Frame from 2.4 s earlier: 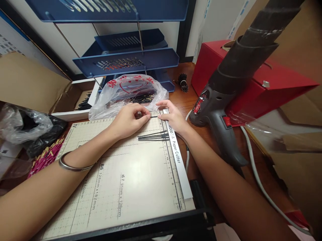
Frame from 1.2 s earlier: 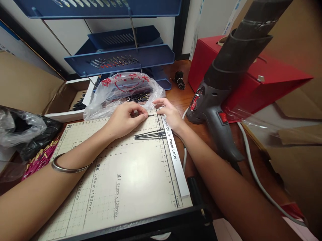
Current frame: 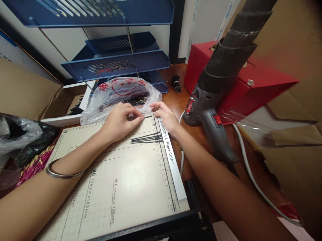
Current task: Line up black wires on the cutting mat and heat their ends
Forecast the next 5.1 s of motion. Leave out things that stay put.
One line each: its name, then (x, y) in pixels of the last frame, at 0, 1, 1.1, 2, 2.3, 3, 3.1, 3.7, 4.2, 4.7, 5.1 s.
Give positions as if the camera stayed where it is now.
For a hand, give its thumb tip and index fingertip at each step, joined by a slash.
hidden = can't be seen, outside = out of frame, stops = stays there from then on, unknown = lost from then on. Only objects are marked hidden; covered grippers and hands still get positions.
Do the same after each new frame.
short black wire: hidden hidden hidden (155, 131) (151, 125) (149, 122) (149, 122) (149, 123) (149, 123) (149, 124) (148, 122)
left hand: (144, 117)/(142, 119) (143, 116)/(141, 119) (142, 114)/(141, 117) (151, 130)/(151, 134) (147, 124)/(146, 127) (148, 122)/(144, 125) (147, 122)/(144, 125) (148, 121)/(142, 125) (148, 122)/(143, 127) (145, 124)/(143, 125) (144, 121)/(143, 125)
right hand: (154, 114)/(151, 106) (154, 114)/(151, 107) (154, 114)/(151, 107) (154, 114)/(151, 107) (153, 118)/(151, 106) (150, 122)/(149, 105) (150, 122)/(149, 105) (149, 123)/(149, 105) (150, 124)/(148, 105) (153, 120)/(149, 105) (154, 121)/(148, 106)

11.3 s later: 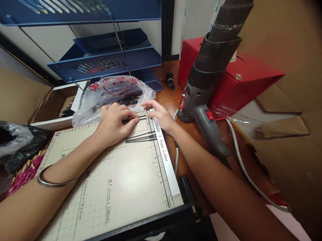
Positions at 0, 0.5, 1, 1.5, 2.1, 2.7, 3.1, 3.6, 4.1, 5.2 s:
short black wire: hidden hidden hidden hidden hidden hidden hidden hidden (148, 133) (142, 123)
left hand: (138, 117)/(135, 122) (138, 118)/(136, 122) (139, 121)/(136, 124) (139, 119)/(135, 123) (138, 119)/(135, 123) (138, 118)/(136, 122) (138, 119)/(136, 122) (138, 120)/(136, 122) (145, 133)/(144, 136) (138, 122)/(137, 127)

